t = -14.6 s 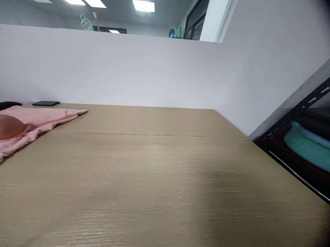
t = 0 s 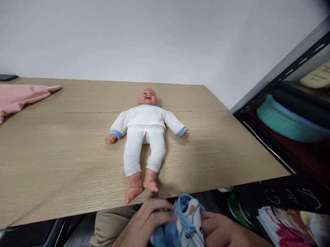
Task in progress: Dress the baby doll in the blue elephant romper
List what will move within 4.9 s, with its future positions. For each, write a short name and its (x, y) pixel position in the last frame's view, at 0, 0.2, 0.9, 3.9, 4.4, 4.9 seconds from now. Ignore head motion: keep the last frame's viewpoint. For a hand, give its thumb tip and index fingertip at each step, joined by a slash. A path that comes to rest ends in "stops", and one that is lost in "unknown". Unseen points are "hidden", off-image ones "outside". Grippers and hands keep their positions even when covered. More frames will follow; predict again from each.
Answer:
blue elephant romper: hidden (185, 227) (174, 199) (136, 215) (134, 209) (135, 205)

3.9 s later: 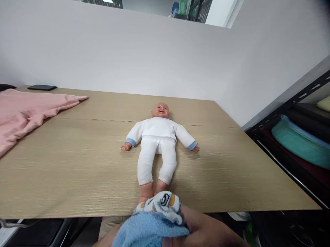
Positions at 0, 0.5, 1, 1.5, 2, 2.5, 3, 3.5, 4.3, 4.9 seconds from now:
blue elephant romper: (152, 223) (147, 218) (145, 216) (148, 204) (152, 196) (156, 186) (162, 192) (170, 197) (173, 189) (177, 188)
right hand: outside/(142, 215) (153, 228)/(141, 202) (157, 228)/(148, 193) (155, 205)/(149, 177) (159, 197)/(151, 177) (155, 184)/(155, 169) (176, 209)/(167, 187) (183, 219)/(175, 202) (186, 186)/(170, 178) (183, 189)/(181, 181)

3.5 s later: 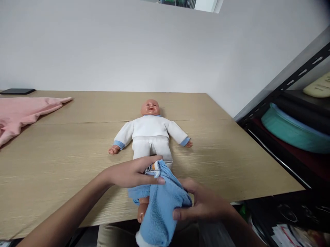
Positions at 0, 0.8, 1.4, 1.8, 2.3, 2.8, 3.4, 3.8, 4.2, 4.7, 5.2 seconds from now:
baby doll in white outfit: (151, 137) (151, 137) (151, 137) (151, 137) (151, 137) (151, 137) (151, 137) (151, 137) (152, 127) (151, 119) (153, 120)
blue elephant romper: (161, 200) (163, 191) (170, 187) (171, 195) (167, 186) (160, 172) (153, 177) (152, 167) (154, 155) (156, 145) (158, 145)
left hand: (165, 181)/(162, 176) (157, 207)/(160, 190) (159, 190)/(164, 183) (160, 200)/(163, 183) (155, 198)/(163, 178) (165, 177)/(163, 169) (132, 189)/(129, 184) (132, 161)/(131, 162) (136, 137)/(134, 138) (144, 129)/(139, 134) (141, 130)/(138, 135)
right hand: (174, 223)/(168, 204) (177, 187)/(163, 179) (176, 188)/(174, 179) (176, 205)/(168, 190) (178, 196)/(175, 178) (173, 181)/(171, 170) (172, 164)/(169, 160) (166, 149)/(167, 148) (164, 134)/(169, 137) (166, 123)/(167, 126) (168, 126)/(167, 129)

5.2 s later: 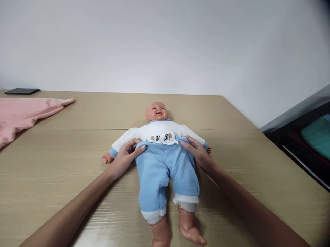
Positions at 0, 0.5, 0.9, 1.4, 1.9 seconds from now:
blue elephant romper: (167, 167) (164, 162) (161, 161) (163, 173) (161, 172)
left hand: (146, 146)/(142, 150) (142, 158)/(146, 148) (141, 150)/(141, 148) (136, 149)/(140, 151) (130, 142)/(131, 147)
right hand: (180, 142)/(179, 144) (182, 148)/(176, 139) (181, 144)/(176, 138) (189, 151)/(183, 151) (189, 140)/(186, 145)

